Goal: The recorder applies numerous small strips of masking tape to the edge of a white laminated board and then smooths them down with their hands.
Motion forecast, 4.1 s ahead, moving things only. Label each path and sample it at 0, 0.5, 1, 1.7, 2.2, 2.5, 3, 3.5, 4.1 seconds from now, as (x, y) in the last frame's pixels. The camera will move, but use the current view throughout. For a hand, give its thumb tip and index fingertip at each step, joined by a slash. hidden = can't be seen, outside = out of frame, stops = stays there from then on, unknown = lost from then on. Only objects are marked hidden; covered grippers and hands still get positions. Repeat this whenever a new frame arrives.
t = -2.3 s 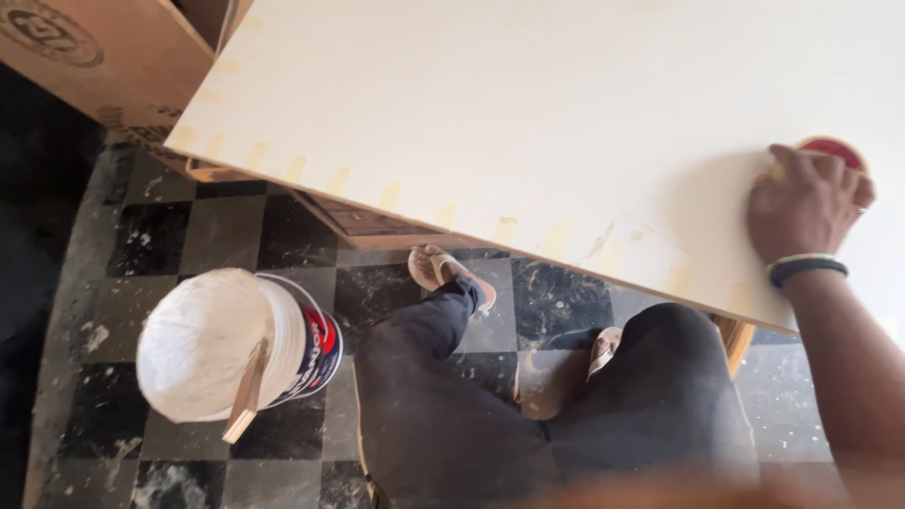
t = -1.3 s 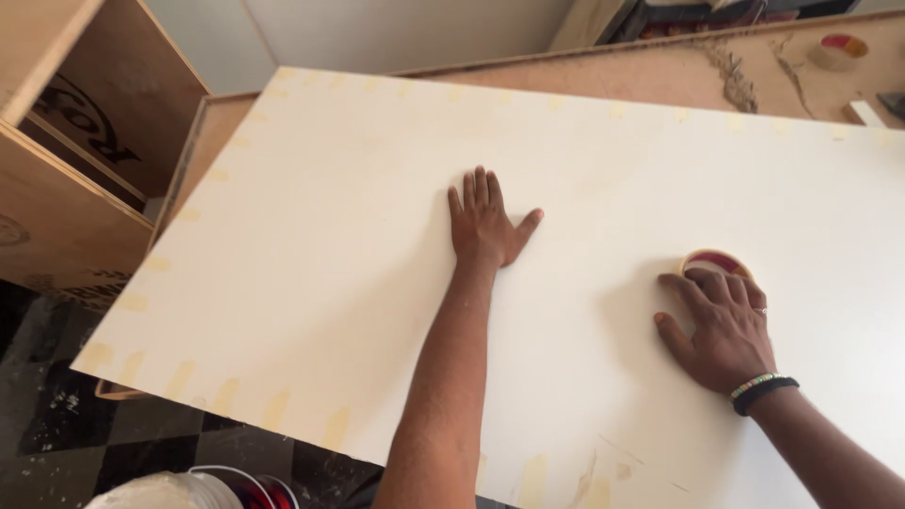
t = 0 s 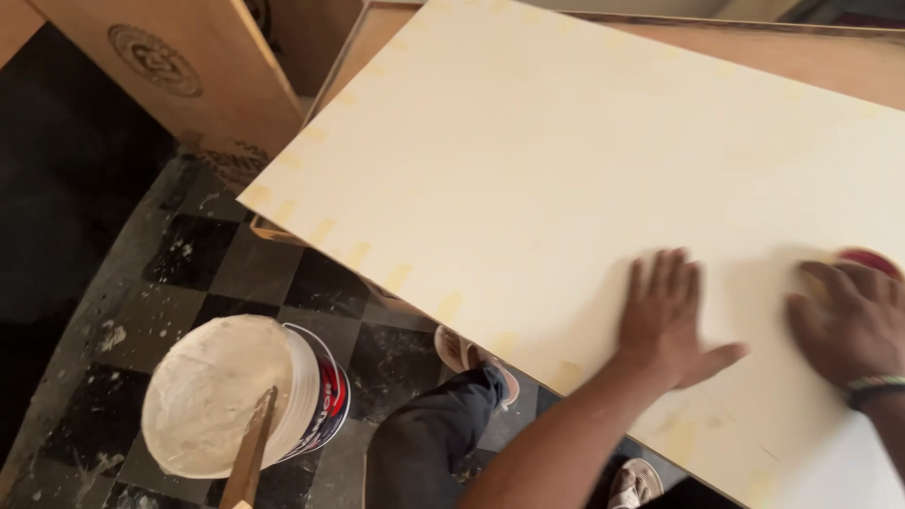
masking tape roll with pink and orange core: (865, 274) hidden hidden (869, 307) (876, 318) (877, 290) (808, 255) outside (896, 226)
left hand: (742, 347)/(689, 259) (530, 121)/(478, 81) (368, 207)/(309, 178) (656, 167)/(616, 102) (640, 58)/(592, 19) (609, 119)/(565, 75) (571, 317)/(526, 248) (569, 215)/(527, 151) (659, 64)/(613, 27)

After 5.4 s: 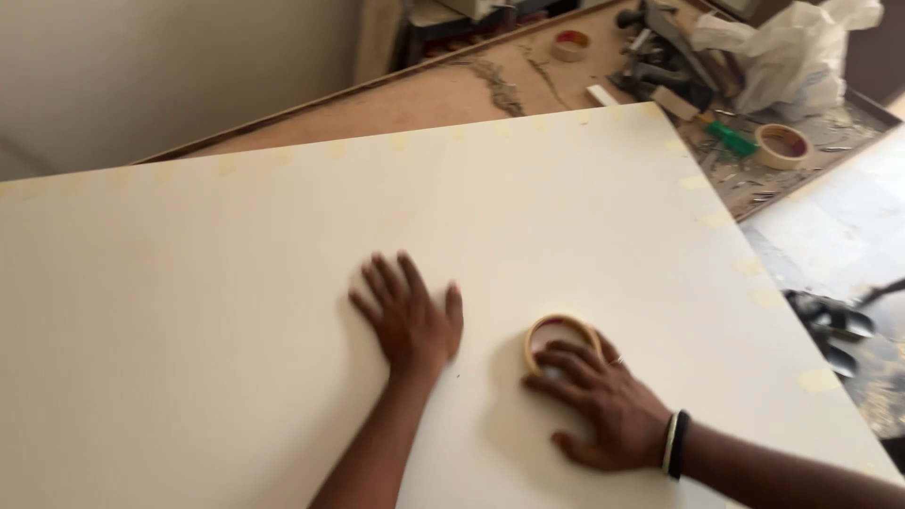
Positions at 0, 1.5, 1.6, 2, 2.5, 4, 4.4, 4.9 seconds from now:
masking tape roll with pink and orange core: (563, 349) (587, 340) (592, 333) (600, 317) (608, 299) (331, 384) stops
left hand: (455, 290)/(396, 258) (327, 448)/(236, 421) (305, 403)/(213, 381) (229, 248)/(151, 239) (254, 305)/(176, 293) (12, 402)/outside (203, 451)/(124, 450) (241, 417)/(204, 381)
right hand: (562, 441)/(528, 375) (574, 385)/(560, 347) (586, 385)/(574, 349) unknown

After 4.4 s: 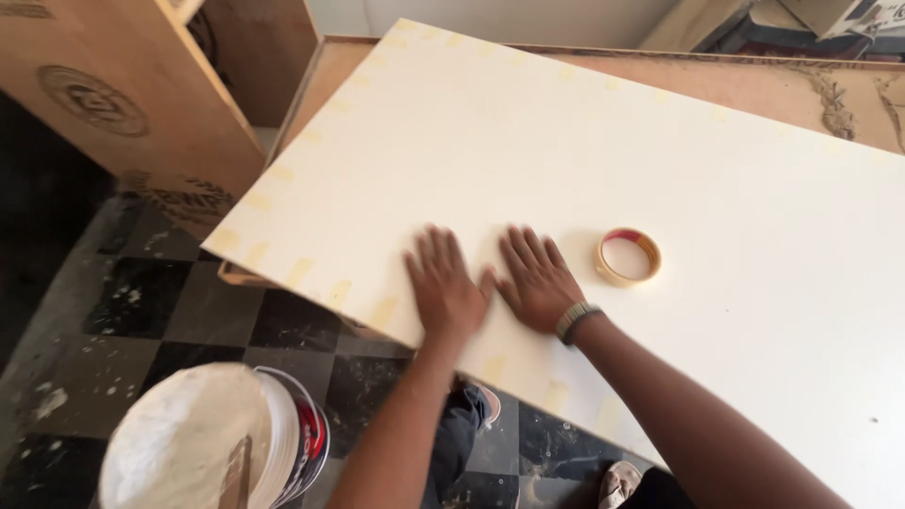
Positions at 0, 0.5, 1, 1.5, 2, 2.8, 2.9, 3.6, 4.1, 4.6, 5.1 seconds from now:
masking tape roll with pink and orange core: (628, 256) (628, 256) (628, 256) (628, 256) (628, 256) (619, 126) (615, 117) (623, 112) stops
left hand: (488, 264)/(440, 231) (521, 259)/(508, 219) (521, 128)/(493, 104) (519, 161)/(481, 130) (584, 371)/(546, 313) (627, 167)/(584, 139) (623, 156)/(581, 130) (639, 349)/(594, 294) (715, 289)/(688, 240) (745, 159)/(713, 125) (725, 238)/(690, 191)
right hand: (498, 280)/(507, 236) (526, 260)/(533, 225) (530, 131)/(544, 110) (524, 164)/(536, 135) (581, 399)/(588, 344) (629, 171)/(644, 138) (627, 159)/(638, 127) (650, 389)/(663, 341) (721, 295)/(735, 263) (763, 170)/(779, 150) (733, 241)/(749, 211)

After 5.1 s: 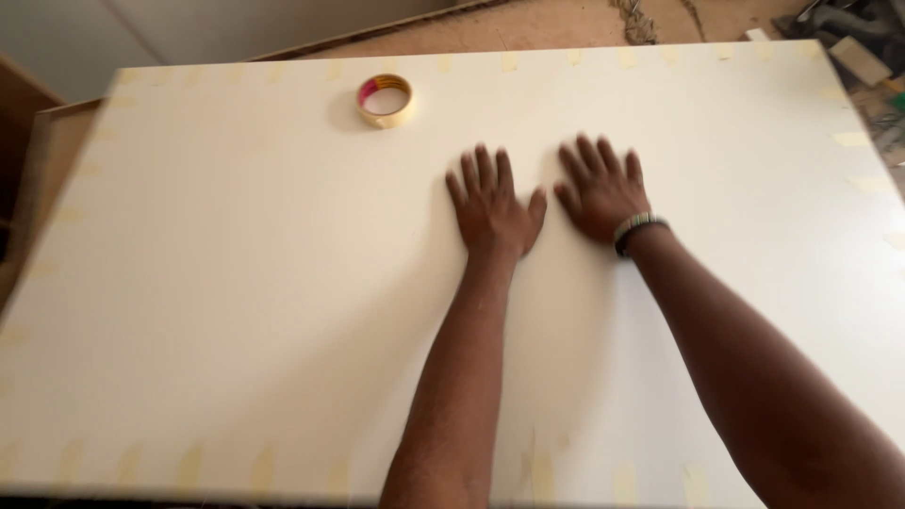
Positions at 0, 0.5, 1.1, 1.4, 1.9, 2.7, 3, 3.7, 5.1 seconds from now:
left hand: (544, 188)/(497, 149) (602, 345)/(555, 287) (658, 154)/(629, 110) (655, 105)/(622, 65) (592, 270)/(547, 215) (525, 227)/(457, 172) (547, 185)/(490, 131) (548, 241)/(491, 190) (508, 82)/(483, 64)
right hand: (559, 185)/(567, 145) (633, 362)/(644, 304) (663, 148)/(678, 110) (663, 74)/(684, 40) (695, 263)/(715, 221) (771, 237)/(809, 189) (754, 74)/(793, 38) (608, 228)/(637, 181) (513, 73)/(536, 56)

